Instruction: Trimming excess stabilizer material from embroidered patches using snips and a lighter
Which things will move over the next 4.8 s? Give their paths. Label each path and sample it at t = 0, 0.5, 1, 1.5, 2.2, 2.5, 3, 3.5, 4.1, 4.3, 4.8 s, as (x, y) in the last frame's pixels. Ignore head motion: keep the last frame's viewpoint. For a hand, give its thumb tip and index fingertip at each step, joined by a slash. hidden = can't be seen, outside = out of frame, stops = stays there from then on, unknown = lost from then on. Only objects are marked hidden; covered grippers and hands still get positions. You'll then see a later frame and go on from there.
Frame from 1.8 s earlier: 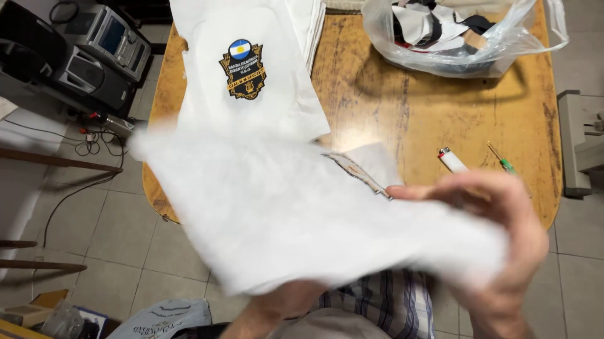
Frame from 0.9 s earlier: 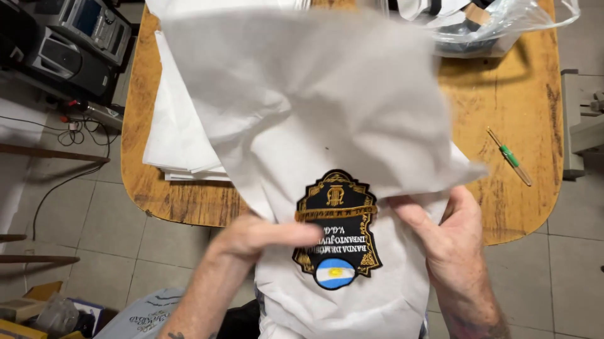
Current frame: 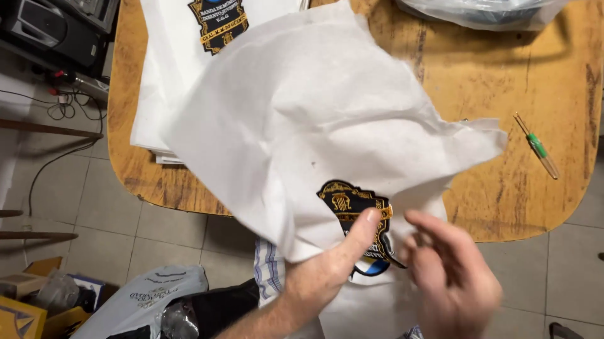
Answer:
white stabilizer sheet with embroidered patch: (351, 193) (356, 195) (362, 195) (364, 196) (364, 199) (365, 198) (365, 200) (366, 201) (378, 199) (394, 204) (401, 204)
left hand: (375, 216)/(367, 181) (383, 224)/(375, 206) (389, 221)/(362, 201) (391, 225)/(376, 204) (395, 228)/(399, 213) (397, 231)/(397, 214) (393, 231)/(391, 208) (395, 232)/(397, 213) (394, 235)/(364, 233) (395, 239)/(382, 219) (399, 244)/(371, 224)
right hand: (422, 257)/(419, 227) (412, 234)/(399, 224) (412, 233)/(403, 225) (412, 235)/(405, 225) (412, 238)/(408, 230) (413, 238)/(407, 231) (422, 239)/(412, 232) (415, 239)/(409, 233) (425, 243)/(417, 232) (423, 248)/(415, 237) (422, 246)/(418, 240)

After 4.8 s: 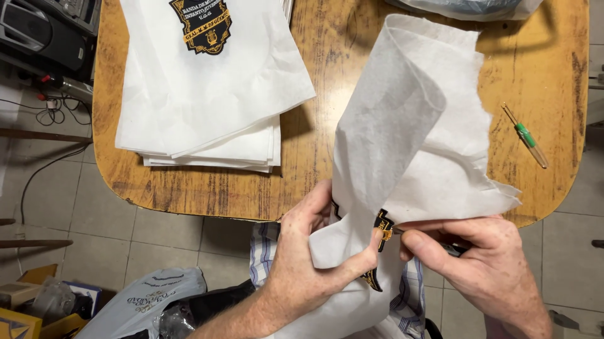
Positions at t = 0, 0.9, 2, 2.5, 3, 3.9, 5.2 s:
white stabilizer sheet with embroidered patch: (382, 198) (385, 198) (379, 198) (338, 188) (328, 185) (352, 177) (370, 191)
metal thread snips: (451, 247) (450, 248) (435, 242) outside hidden hidden hidden
left hand: (381, 237)/(353, 218) (383, 243)/(353, 218) (385, 232)/(366, 206) (351, 202)/(340, 175) (333, 205)/(330, 176) (358, 236)/(353, 223) (372, 237)/(371, 256)
right hand: (408, 238)/(404, 232) (410, 239)/(405, 233) (396, 230)/(401, 228) (553, 31)/(555, 58) unknown

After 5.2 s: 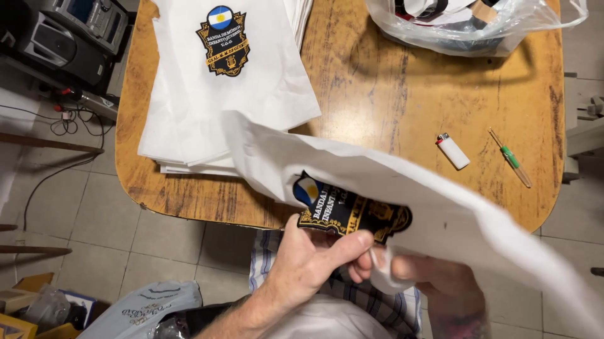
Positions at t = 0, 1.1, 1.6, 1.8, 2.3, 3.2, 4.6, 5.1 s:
white stabilizer sheet with embroidered patch: (368, 200) (432, 205) (379, 172) (282, 160) (300, 186) (331, 205) (348, 162) (352, 179)
metal thread snips: hidden hidden hidden (447, 176) (449, 180) (455, 189) stops
white lighter: (453, 151) (453, 151) (464, 153) (470, 154) (458, 149) stops
left hand: (369, 235)/(368, 254) (453, 226)/(423, 247) (418, 217)/(364, 162) (335, 182)/(265, 153) (331, 205)/(311, 181) (356, 237)/(348, 218) (359, 217)/(350, 224) (363, 256)/(371, 208)
right hand: outside (467, 240)/(425, 226) (482, 240)/(505, 251) (432, 186)/(452, 152) (379, 231)/(380, 182) (375, 262)/(349, 214) (363, 235)/(364, 192) (360, 262)/(354, 208)

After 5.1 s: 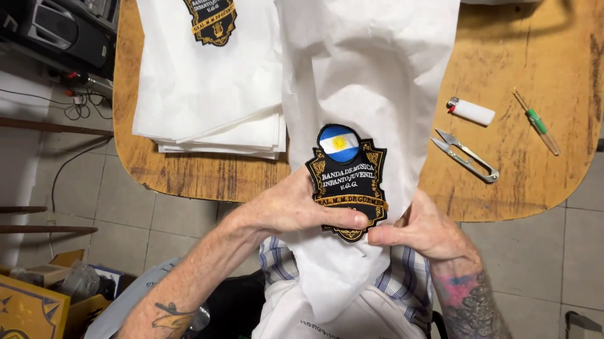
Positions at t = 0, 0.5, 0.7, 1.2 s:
left hand: (364, 233)/(375, 182) (359, 216)/(362, 179) (364, 209)/(360, 184) (366, 237)/(373, 210)
right hand: (363, 238)/(357, 182) (359, 227)/(371, 214) (361, 218)/(370, 211) (372, 251)/(367, 239)

